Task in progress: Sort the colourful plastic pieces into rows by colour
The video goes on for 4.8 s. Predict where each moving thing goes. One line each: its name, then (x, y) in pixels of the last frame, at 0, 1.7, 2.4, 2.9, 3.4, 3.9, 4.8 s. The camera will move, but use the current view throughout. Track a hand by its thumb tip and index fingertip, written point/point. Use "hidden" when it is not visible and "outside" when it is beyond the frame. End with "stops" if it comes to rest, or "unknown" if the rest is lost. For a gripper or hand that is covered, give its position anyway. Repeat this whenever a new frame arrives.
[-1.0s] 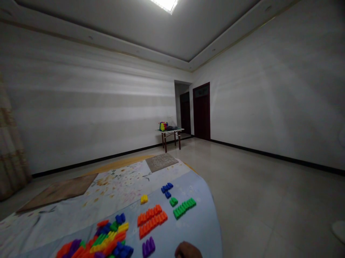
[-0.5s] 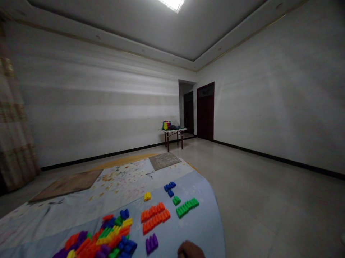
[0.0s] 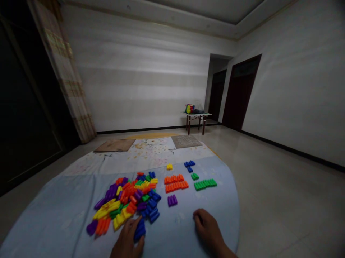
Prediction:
blue plastic piece: (140, 229) hidden (185, 169) (188, 168) stops
right hand: (198, 217)/(194, 218) (210, 208)/(205, 206) (210, 209)/(205, 202) (211, 210)/(205, 203) stops

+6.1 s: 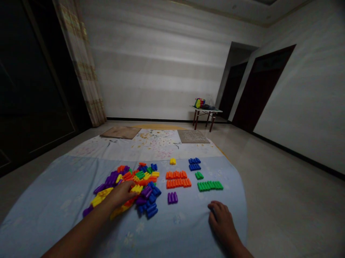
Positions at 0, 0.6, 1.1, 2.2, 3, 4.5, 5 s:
yellow plastic piece: (137, 188) (142, 182) (173, 165) (180, 167) stops
orange plastic piece: (153, 180) (153, 180) (153, 180) (153, 180) (153, 180) (160, 180) (160, 181)
left hand: (136, 193)/(136, 191) (142, 186)/(141, 181) (174, 170)/(171, 165) (179, 167)/(177, 165) (147, 179)/(146, 179) (157, 178)/(158, 174) (161, 184)/(160, 179)
right hand: (213, 214)/(210, 208) (215, 215)/(210, 207) (215, 215)/(210, 207) (214, 215)/(210, 208) (215, 213)/(210, 208) (203, 201)/(200, 196) (203, 201)/(200, 196)

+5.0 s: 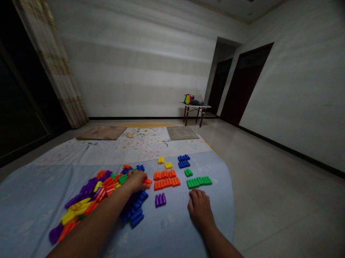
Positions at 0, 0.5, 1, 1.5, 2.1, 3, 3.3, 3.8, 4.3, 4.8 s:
orange plastic piece: (147, 183) (149, 181) (150, 184) (159, 171) (169, 170) (168, 172) (168, 172) (168, 172) (167, 173) (173, 171)
left hand: (148, 187)/(147, 182) (150, 184)/(150, 177) (152, 190)/(152, 181) (160, 175)/(158, 169) (172, 174)/(168, 169) (168, 172)/(165, 165) (150, 174)/(150, 170) (146, 218)/(152, 211) (144, 217)/(150, 213) (143, 216)/(149, 213)
right hand: (193, 200)/(189, 195) (193, 199)/(190, 195) (192, 199)/(190, 194) (193, 199)/(190, 194) (192, 199)/(189, 195) (193, 199)/(189, 194) (193, 200)/(189, 195) (192, 195)/(188, 192) (171, 178)/(165, 169) (175, 173)/(170, 166)

